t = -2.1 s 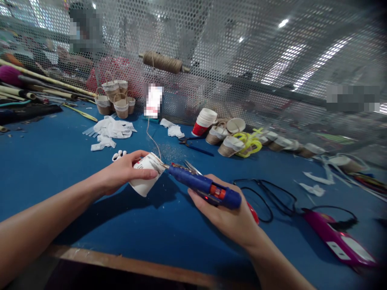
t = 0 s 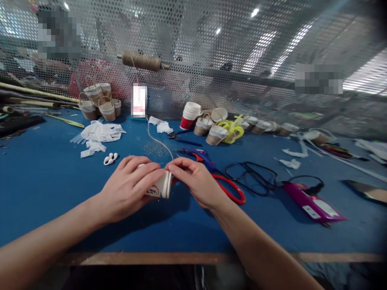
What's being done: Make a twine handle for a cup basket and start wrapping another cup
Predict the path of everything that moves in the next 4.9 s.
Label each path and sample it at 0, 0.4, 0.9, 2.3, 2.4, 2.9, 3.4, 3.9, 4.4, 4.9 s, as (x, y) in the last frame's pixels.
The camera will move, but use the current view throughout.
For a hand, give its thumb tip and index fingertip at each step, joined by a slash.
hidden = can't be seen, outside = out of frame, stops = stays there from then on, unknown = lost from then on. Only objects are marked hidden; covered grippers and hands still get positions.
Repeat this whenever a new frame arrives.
white printed paper cup: (157, 184) (155, 181) (154, 169) (150, 176) (148, 175) (146, 174) (144, 171) (148, 176) (150, 180) (146, 178)
strand of jute twine: (164, 146) (151, 155) (155, 152) (152, 157) (150, 158) (148, 156) (146, 154) (148, 158) (139, 161) (135, 157)
left hand: (156, 190)/(165, 173) (152, 186)/(163, 173) (153, 176)/(143, 162) (159, 183)/(158, 175) (158, 181)/(157, 174) (157, 178)/(157, 171) (154, 175)/(154, 167) (157, 178)/(156, 175) (159, 175)/(158, 177) (157, 172)/(156, 174)
right hand: (167, 167)/(166, 170) (166, 169)/(173, 182) (170, 166)/(174, 174) (162, 177)/(167, 180) (164, 174)/(168, 179) (199, 154)/(202, 156) (203, 160)/(204, 162) (164, 165)/(153, 165) (161, 171)/(144, 168) (182, 151)/(178, 152)

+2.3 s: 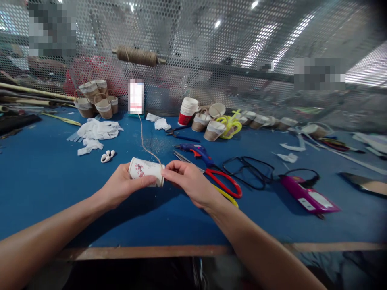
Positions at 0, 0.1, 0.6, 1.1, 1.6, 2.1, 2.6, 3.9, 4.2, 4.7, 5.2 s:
white printed paper cup: (147, 172) (145, 172) (143, 170) (141, 167) (145, 172) (147, 176) (144, 174) (143, 173) (141, 171) stops
strand of jute twine: (149, 153) (147, 154) (145, 153) (143, 150) (145, 154) (136, 157) (132, 154) (131, 152) (129, 150) stops
left hand: (156, 178)/(156, 171) (155, 177)/(154, 170) (154, 174)/(154, 167) (151, 171)/(151, 164) (154, 174)/(153, 171) (156, 171)/(155, 173) (154, 168)/(154, 170) (153, 168)/(153, 168) (150, 166)/(151, 167) stops
right hand: (159, 172)/(164, 176) (161, 170)/(165, 174) (196, 149)/(200, 152) (201, 156)/(203, 157) (161, 161)/(150, 161) (157, 167)/(141, 165) (180, 147)/(175, 147) (174, 161)/(169, 157) (174, 170)/(165, 170) (181, 161)/(178, 160) (201, 156)/(200, 152)

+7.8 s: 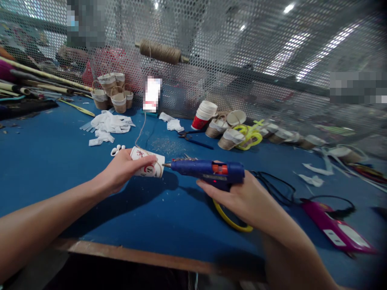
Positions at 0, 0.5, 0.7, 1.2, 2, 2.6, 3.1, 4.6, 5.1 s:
blue hot glue gun: (210, 172) (210, 174) (210, 173) (211, 174) (213, 175) (214, 179) (218, 174) (219, 169) (219, 162)
right hand: (198, 182)/(201, 184) (197, 184)/(202, 186) (197, 183)/(203, 185) (199, 184)/(203, 185) (200, 186)/(202, 184) (201, 188)/(203, 188) (200, 182)/(204, 182) (201, 183)/(223, 197) (203, 179)/(213, 184)

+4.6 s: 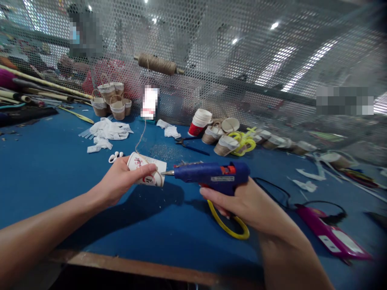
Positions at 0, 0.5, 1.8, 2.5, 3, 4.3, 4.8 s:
white printed paper cup: (147, 170) (147, 169) (147, 169) (147, 170) (147, 173) (153, 179) (155, 182)
blue hot glue gun: (213, 176) (212, 170) (207, 170) (210, 153) (214, 149) (209, 165) (209, 165)
strand of jute twine: (138, 144) (137, 143) (138, 143) (138, 145) (138, 146) (142, 152) (155, 154)
left hand: (157, 166)/(155, 168) (158, 167)/(156, 170) (158, 169)/(157, 170) (157, 168)/(156, 169) (157, 170)/(155, 170) (162, 184)/(160, 184) (164, 194)/(161, 190)
right hand: (197, 190)/(218, 203) (198, 185)/(208, 191) (196, 186)/(203, 191) (198, 163)/(198, 166) (203, 154)/(205, 156) (163, 169)/(163, 167) (164, 172)/(167, 175)

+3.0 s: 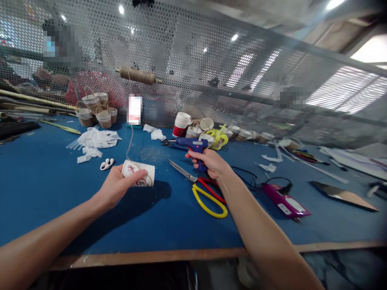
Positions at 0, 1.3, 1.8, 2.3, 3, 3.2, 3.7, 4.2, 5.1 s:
white printed paper cup: (138, 174) (145, 179) stops
blue hot glue gun: (193, 147) (187, 159) stops
strand of jute twine: (128, 151) (132, 156) (144, 157) (155, 152) (155, 154) (156, 154) (156, 154) (154, 155) (151, 160)
left hand: (147, 170)/(146, 171) (153, 182)/(151, 183) (155, 190)/(153, 188) (153, 182)/(153, 178) (154, 183)/(153, 180) (154, 182)/(153, 179) (155, 182)/(153, 180) (155, 183)/(154, 181) (154, 182)/(151, 177)
right hand: (186, 152)/(188, 153) (152, 168)/(152, 167) (153, 171)/(156, 173) (161, 162)/(161, 159) (161, 163)/(160, 161) (162, 163)/(161, 160) (163, 164)/(161, 162) (160, 163)/(159, 162) (157, 168)/(157, 167)

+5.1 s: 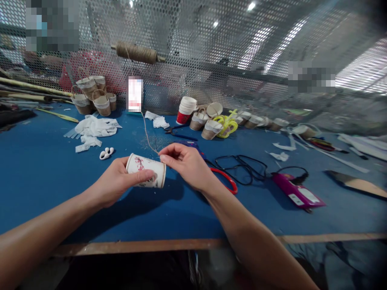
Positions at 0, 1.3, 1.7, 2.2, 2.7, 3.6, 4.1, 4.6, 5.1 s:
white printed paper cup: (146, 171) (142, 164) (142, 165) (142, 165) (142, 164) (148, 158) (150, 162) (148, 165) (146, 166)
left hand: (156, 172)/(153, 167) (150, 159)/(152, 156) (151, 159)/(152, 156) (151, 159)/(151, 156) (150, 160)/(150, 157) (153, 169)/(156, 167) (156, 170)/(160, 165) (155, 176)/(160, 168) (154, 170)/(157, 165)
right hand: (159, 157)/(159, 156) (162, 166)/(159, 170) (163, 166)/(159, 170) (161, 166)/(159, 170) (163, 167)/(160, 172) (165, 160)/(165, 161) (166, 161)/(166, 165) (165, 165)/(164, 169) (164, 167)/(163, 171)

